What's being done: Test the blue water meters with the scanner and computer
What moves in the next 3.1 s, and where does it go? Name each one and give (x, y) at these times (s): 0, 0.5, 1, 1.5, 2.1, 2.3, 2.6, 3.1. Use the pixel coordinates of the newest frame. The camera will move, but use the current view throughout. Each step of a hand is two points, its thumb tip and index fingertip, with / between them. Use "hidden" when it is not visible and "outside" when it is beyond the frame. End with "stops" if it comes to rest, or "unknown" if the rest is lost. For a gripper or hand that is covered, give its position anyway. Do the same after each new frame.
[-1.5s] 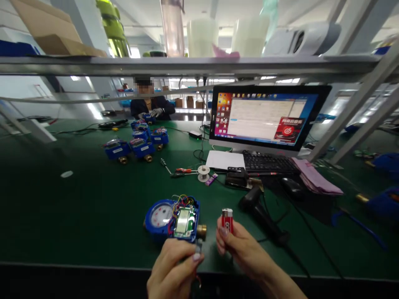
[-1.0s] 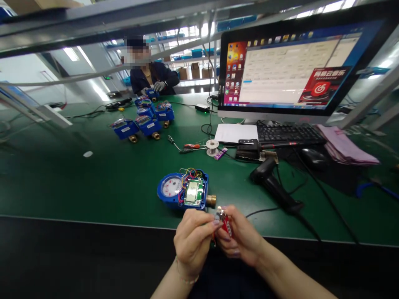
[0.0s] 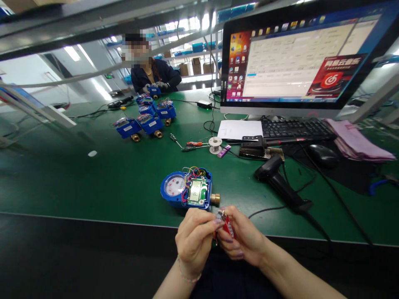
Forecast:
red lighter: (227, 224) (236, 207) (244, 179) stops
small test connector with colored wires: (218, 223) (202, 219) (191, 211) (190, 212) stops
left hand: (214, 224)/(221, 225) (198, 215)/(202, 218) (188, 212)/(194, 210) (188, 211)/(194, 210) (191, 207)/(192, 208) (192, 207)/(192, 207) (190, 209)/(190, 208) (190, 208)/(192, 204)
right hand: (221, 209)/(230, 239) (234, 187)/(232, 216) (243, 182)/(246, 173) (241, 184)/(244, 173) stops

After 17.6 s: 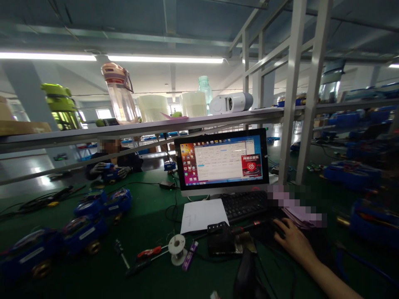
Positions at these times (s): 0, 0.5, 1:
black handheld barcode scanner: (247, 280) (247, 280) (254, 291)
right hand: (277, 232)/(275, 221) (277, 239)/(277, 232) outside/(258, 284)

